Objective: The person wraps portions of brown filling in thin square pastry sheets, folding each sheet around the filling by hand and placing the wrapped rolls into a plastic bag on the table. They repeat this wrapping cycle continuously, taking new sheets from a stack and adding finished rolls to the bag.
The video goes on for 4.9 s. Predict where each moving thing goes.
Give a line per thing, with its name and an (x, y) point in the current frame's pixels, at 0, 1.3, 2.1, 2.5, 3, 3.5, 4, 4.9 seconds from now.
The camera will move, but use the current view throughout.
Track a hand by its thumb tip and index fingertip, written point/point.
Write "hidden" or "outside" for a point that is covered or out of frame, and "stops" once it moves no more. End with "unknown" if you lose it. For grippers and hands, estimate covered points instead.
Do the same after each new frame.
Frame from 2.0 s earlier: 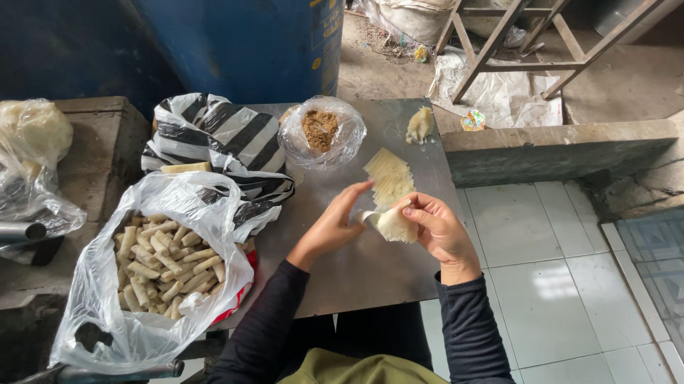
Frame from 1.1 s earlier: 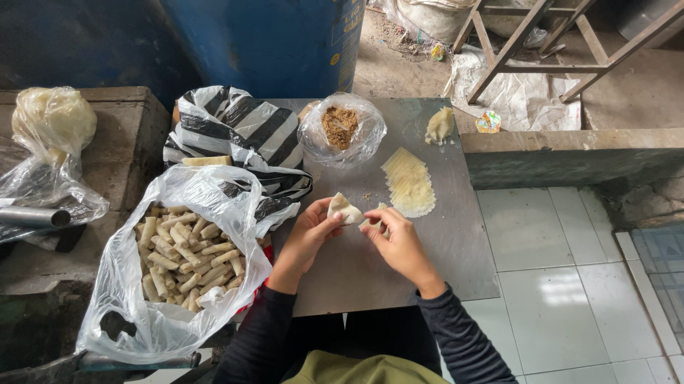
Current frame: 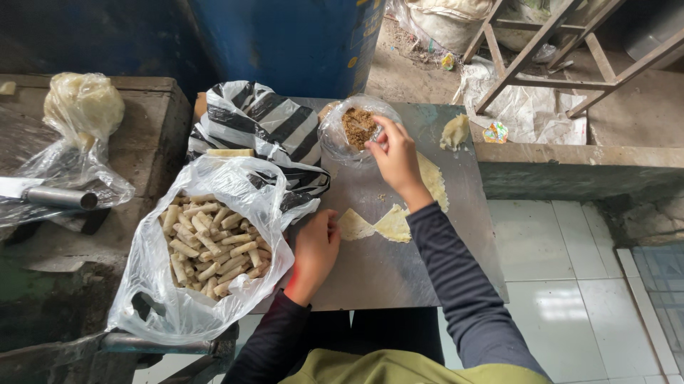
thin pale pastry sheet: (354, 225) (354, 225) (366, 235) (383, 252) (390, 248) (395, 246) (387, 254) (409, 236)
small clear plastic spoon: (373, 137) (347, 106) (376, 237) (393, 255) (395, 255) (413, 247) (407, 172) (367, 149)
left hand: (338, 229)/(334, 215) (304, 206)/(293, 192) (346, 236)/(340, 224) (363, 252)/(357, 239) (363, 249)/(363, 236) (386, 260)/(374, 233) (374, 252)/(366, 238) (390, 236)/(385, 222)
right hand: (364, 140)/(370, 112) (386, 99)/(378, 100) (393, 239)/(387, 237) (416, 264)/(409, 262) (419, 267)/(409, 264) (433, 254)/(428, 250) (430, 179)/(424, 173) (417, 238)/(420, 234)

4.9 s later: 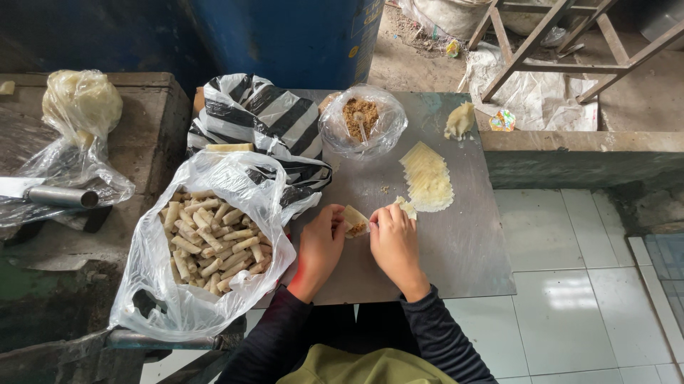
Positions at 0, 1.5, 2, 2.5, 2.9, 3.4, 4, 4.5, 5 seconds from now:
thin pale pastry sheet: (355, 223) (350, 254) (358, 276) (381, 323) (391, 332) (411, 334) (450, 334) outside hidden
thin pale pastry sheet: (405, 207) (405, 207) (405, 207) (405, 207) (405, 207) (405, 207) outside outside outside
left hand: (344, 223)/(340, 210) (345, 250)/(343, 246) (351, 282)/(353, 280) (382, 327)/(376, 319) (391, 333)/(381, 328) (403, 330)/(396, 325) (452, 334)/(442, 324) outside outside
right hand: (371, 225)/(374, 222) (357, 249)/(354, 244) (365, 286)/(363, 281) (384, 319)/(389, 315) (395, 329)/(400, 325) (414, 330)/(417, 327) (482, 349)/(492, 339) (464, 327)/(467, 326) (500, 316)/(503, 308)

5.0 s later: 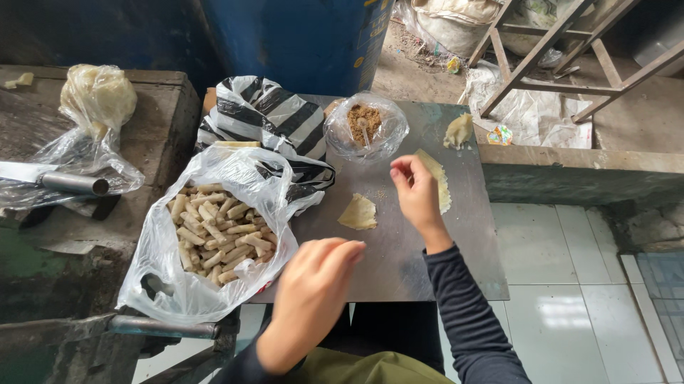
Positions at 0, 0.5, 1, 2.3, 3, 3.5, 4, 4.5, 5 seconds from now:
thin pale pastry sheet: (358, 213) (358, 213) (358, 213) (361, 256) (357, 248) (351, 243) (350, 242) (347, 236) (345, 236)
small clear plastic spoon: (364, 131) (349, 126) (368, 129) (374, 265) (373, 123) (353, 133) stops
left hand: (349, 266)/(352, 252) (333, 234)/(325, 231) (337, 244)/(333, 236) (336, 250)/(333, 242) (344, 248)/(337, 238) (345, 245)/(338, 243) (346, 248)/(340, 245) (341, 258)/(342, 250) (345, 248)/(339, 233)
right hand: (390, 171)/(392, 166) (342, 144)/(343, 131) (381, 103)/(373, 109) (404, 286)/(393, 277) (382, 128)/(403, 103) (367, 256)/(375, 251) (367, 250)/(371, 246) (355, 256)/(351, 242) (353, 238)/(350, 233)

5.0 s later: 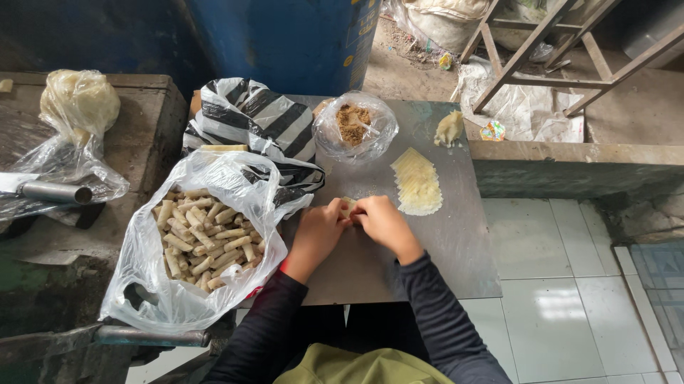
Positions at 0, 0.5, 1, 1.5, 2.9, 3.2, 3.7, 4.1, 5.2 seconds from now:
thin pale pastry sheet: (349, 208) (341, 209) (341, 207) (339, 208) (337, 191) (341, 191) (165, 217) hidden hidden
thin pale pastry sheet: hidden hidden hidden hidden hidden hidden (402, 201) (412, 191) (373, 171)
left hand: (349, 223)/(343, 211) (340, 218)/(336, 216) (336, 215)/(332, 215) (337, 219)/(331, 216) (331, 168)/(323, 164) (342, 190)/(334, 184) (174, 230)/(147, 223) (364, 231)/(381, 210) (356, 203)/(332, 169)
right hand: (355, 216)/(352, 211) (345, 215)/(350, 210) (345, 212)/(349, 211) (346, 218)/(348, 212) (336, 164)/(346, 163) (381, 172)/(387, 173) (392, 209)/(395, 207) (417, 180)/(417, 181) (382, 162)/(383, 164)

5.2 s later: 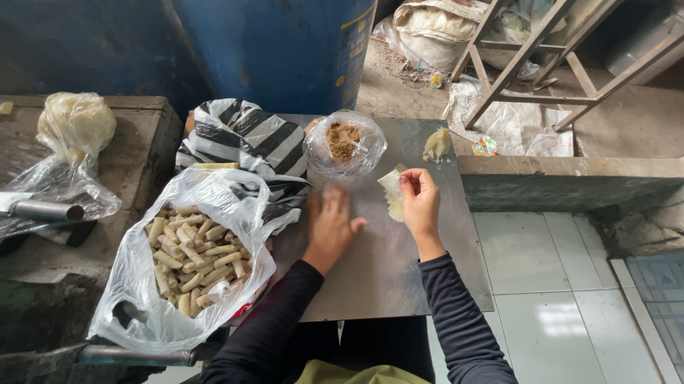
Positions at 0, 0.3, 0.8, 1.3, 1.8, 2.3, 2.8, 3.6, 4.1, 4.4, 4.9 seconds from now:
thin pale pastry sheet: (391, 183) (376, 185) (350, 213) stops
small clear plastic spoon: (353, 142) (353, 142) (353, 142) (340, 139) (339, 131) (349, 136) (365, 213) (362, 222) (362, 184) (330, 141) (323, 147)
left hand: (371, 219)/(344, 183) (362, 219)/(346, 191) (346, 222)/(327, 219) (350, 217)/(337, 205) (340, 216)/(332, 204) (337, 217)/(331, 208) (336, 220)/(328, 208) (337, 219)/(331, 208) (328, 221)/(333, 205) (338, 221)/(336, 202) (344, 224)/(339, 214)
right hand: (399, 174)/(401, 176) (382, 185)/(384, 184) (381, 168)/(388, 157) (335, 136)/(340, 129) (345, 113)/(342, 112) (374, 122)/(364, 122) (392, 208)/(383, 207) (388, 234)/(379, 230) (391, 193)/(385, 188) (350, 151)/(337, 124) (367, 219)/(372, 216)

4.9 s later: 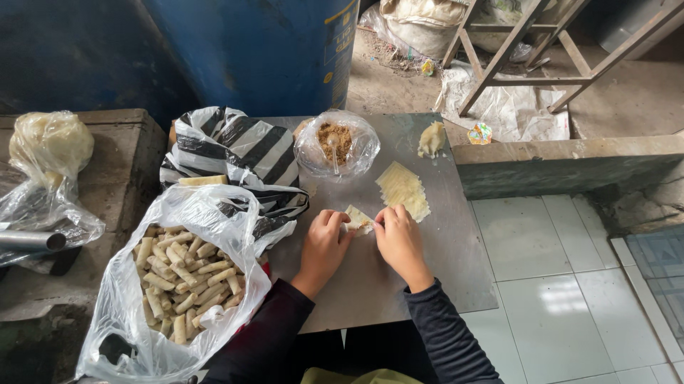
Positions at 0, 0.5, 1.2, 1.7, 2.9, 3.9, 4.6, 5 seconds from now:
thin pale pastry sheet: (358, 221) (356, 222) (347, 219) (321, 210) (323, 194) (321, 184) (171, 209) hidden
left hand: (351, 232)/(345, 221) (355, 238)/(351, 234) (349, 235)/(342, 232) (324, 212)/(318, 204) (320, 200)/(315, 199) (314, 163)/(306, 163) (176, 227)/(158, 231) (288, 218)/(284, 207)
right hand: (375, 223)/(379, 220) (364, 231)/(364, 221) (351, 221)/(351, 220) (327, 212)/(331, 206) (329, 196)/(334, 193) (329, 168)/(335, 166) (371, 200)/(372, 199) (381, 187)/(385, 185)

